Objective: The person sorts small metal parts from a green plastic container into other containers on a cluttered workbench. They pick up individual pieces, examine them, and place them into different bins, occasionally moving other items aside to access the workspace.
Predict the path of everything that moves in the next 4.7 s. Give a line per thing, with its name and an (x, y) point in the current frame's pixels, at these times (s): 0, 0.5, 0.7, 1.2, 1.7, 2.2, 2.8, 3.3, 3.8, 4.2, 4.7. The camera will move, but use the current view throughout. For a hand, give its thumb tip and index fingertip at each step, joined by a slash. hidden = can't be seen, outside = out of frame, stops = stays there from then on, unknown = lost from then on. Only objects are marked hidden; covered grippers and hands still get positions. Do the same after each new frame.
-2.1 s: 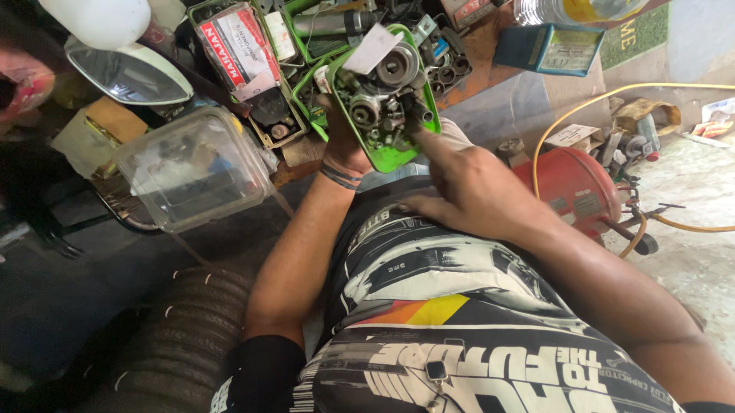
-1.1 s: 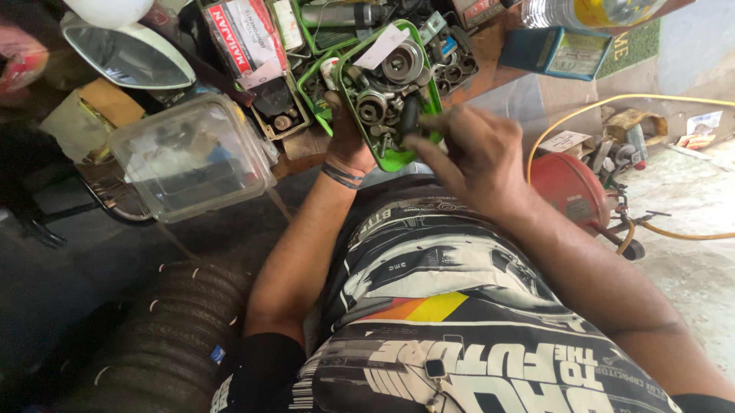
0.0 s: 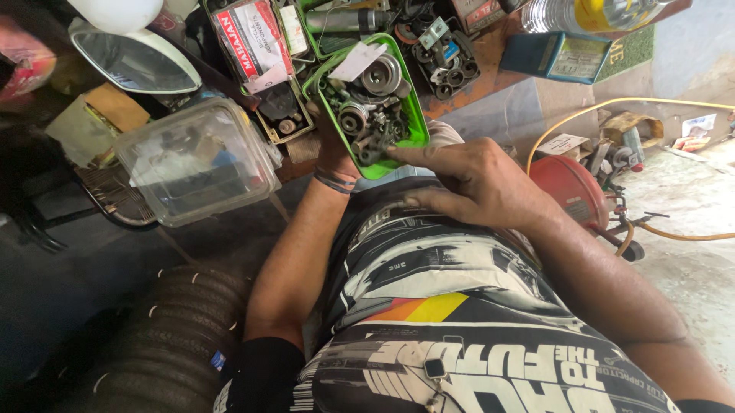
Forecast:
green plastic tub of metal parts with paper tag: (371, 106) (360, 103) (346, 126) (348, 164) (435, 123) (417, 90) (403, 84) stops
small silver metal bracket: (433, 32) (433, 32) (433, 32) (433, 32) (433, 32) (433, 32) (433, 32) (433, 32) (438, 49) (411, 107) hidden
left hand: (321, 102)/(362, 83) (328, 100)/(365, 90) (314, 114)/(350, 106) (332, 142)/(362, 145) (364, 133)/(375, 146) (353, 138)/(375, 156) (386, 116)/(399, 135) (374, 129)/(379, 157) (373, 121)/(381, 148) (379, 117)/(374, 146) (388, 118)/(381, 147)
right hand: (414, 203)/(394, 143) (399, 188)/(393, 98) (397, 202)/(386, 155) (384, 186)/(383, 191) (471, 138)/(470, 144) (445, 108)/(444, 124) (420, 156)/(405, 131) (465, 70)/(469, 49) (441, 55)/(458, 42) (458, 82)/(470, 70) (417, 34)/outside

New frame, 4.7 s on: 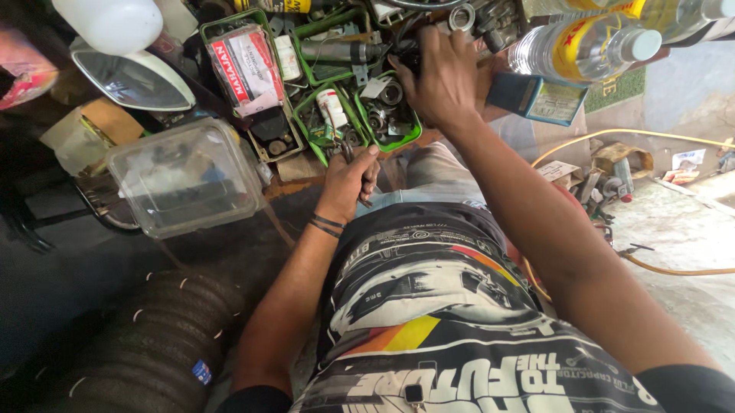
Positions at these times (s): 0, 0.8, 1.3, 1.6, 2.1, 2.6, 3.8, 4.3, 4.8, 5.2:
green plastic tub with small white bottle: (331, 123) (331, 123) (331, 123) (339, 131) (325, 165) (313, 174) (303, 312) (346, 108) stops
round metal washer: hidden hidden (429, 77) (408, 123) (420, 137) (402, 133) hidden hidden hidden hidden
left hand: (373, 147)/(366, 174) (336, 164)/(334, 191) (311, 183)/(312, 206) (348, 161)/(343, 183) (334, 194)/(329, 205) (327, 202)/(325, 212) (322, 331)/(321, 339) (343, 210)/(340, 216) (357, 172)/(350, 179) (350, 159)/(343, 168)
right hand: (404, 70)/(423, 40) (413, 78)/(403, 65) (423, 80)/(417, 66) (416, 118)/(414, 106) (424, 133)/(424, 122) (405, 133)/(405, 126) (330, 236)/(332, 236) (404, 114)/(404, 103) (376, 42)/(379, 13) (469, 63)/(479, 59)

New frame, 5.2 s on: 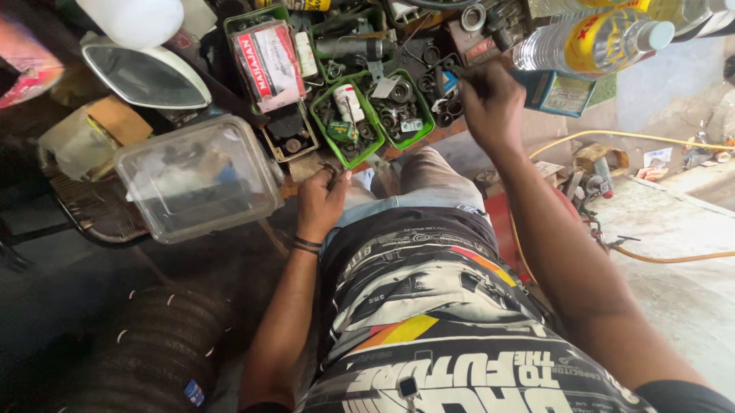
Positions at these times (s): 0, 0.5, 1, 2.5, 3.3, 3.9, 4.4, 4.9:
small blue and beige box: (449, 81) (449, 81) (449, 81) (449, 81) (449, 81) (449, 81) (449, 81) (430, 87)
left hand: (348, 174)/(341, 183) (350, 174)/(343, 183) (341, 183)/(337, 192) (338, 168)/(339, 168) (335, 169)/(337, 166) (340, 176)/(337, 180) (347, 169)/(345, 174) (348, 173)/(345, 177)
right hand: (460, 80)/(469, 75) (431, 110)/(437, 103) (413, 80)/(417, 69) (360, 183)/(365, 169) (411, 109)/(418, 97) (402, 86)/(415, 74) (429, 148)/(434, 142) (427, 104)/(420, 87)

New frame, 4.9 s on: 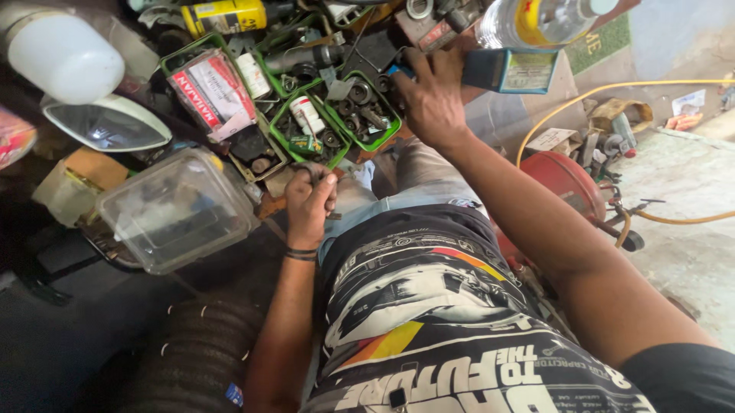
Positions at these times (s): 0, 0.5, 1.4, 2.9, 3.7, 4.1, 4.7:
small blue and beige box: (401, 71) (380, 83) (340, 106) stops
shiny metal ring: hidden hidden (406, 85) hidden (354, 92) (376, 100) (362, 105)
right hand: (407, 88)/(396, 71) (406, 73)/(399, 68) (437, 101)/(446, 85) (407, 112)/(385, 86) (363, 128)/(357, 111) (413, 96)/(414, 76) (373, 155)/(367, 98)

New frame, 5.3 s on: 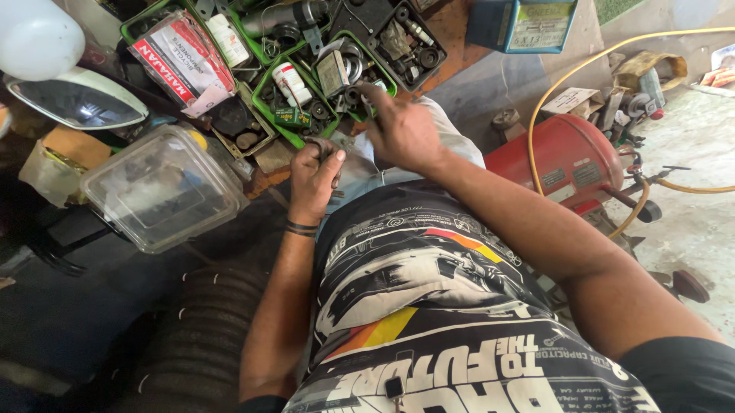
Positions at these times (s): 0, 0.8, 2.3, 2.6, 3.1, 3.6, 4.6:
small clear packet of parts: (395, 41) (395, 41) (395, 41) (395, 41) (395, 41) (375, 59) (337, 92)
right hand: (368, 122)/(365, 84) (381, 100)/(372, 59) (432, 69)/(436, 79) (429, 63)/(428, 75) (429, 69)/(439, 72) (414, 46)/(417, 37) (347, 106)/(356, 100)

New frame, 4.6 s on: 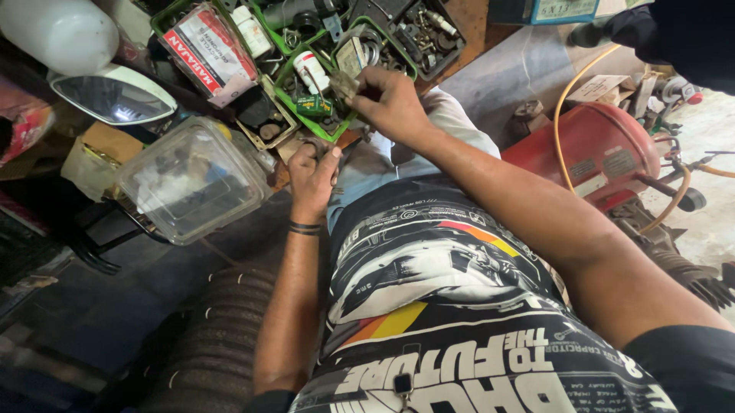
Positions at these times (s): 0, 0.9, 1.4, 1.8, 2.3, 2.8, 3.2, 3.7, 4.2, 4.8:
black plastic tub of metal parts: (427, 39) (427, 39) (421, 41) (396, 89) (378, 120) (374, 135) (367, 134) (363, 141) (353, 140) (345, 124)
small clear packet of parts: (345, 86) (390, 87) (390, 87) hidden hidden hidden hidden hidden hidden hidden
left hand: (337, 150)/(333, 158) (336, 146)/(332, 154) (351, 141)/(351, 150) (334, 110)/(371, 101) (324, 92)/(383, 83) (321, 94)/(385, 84) (314, 94)/(380, 82) (322, 100)/(389, 89) (311, 105)/(379, 85) (298, 110)/(359, 72)
right hand: (355, 100)/(363, 94) (449, 67)/(457, 74) (443, 64)/(438, 69) (425, 115)/(412, 114) (409, 158)/(430, 130) (381, 185)/(382, 121) (382, 182)/(383, 123) (380, 204)/(372, 139) (403, 179)/(403, 128) (368, 216)/(355, 133)

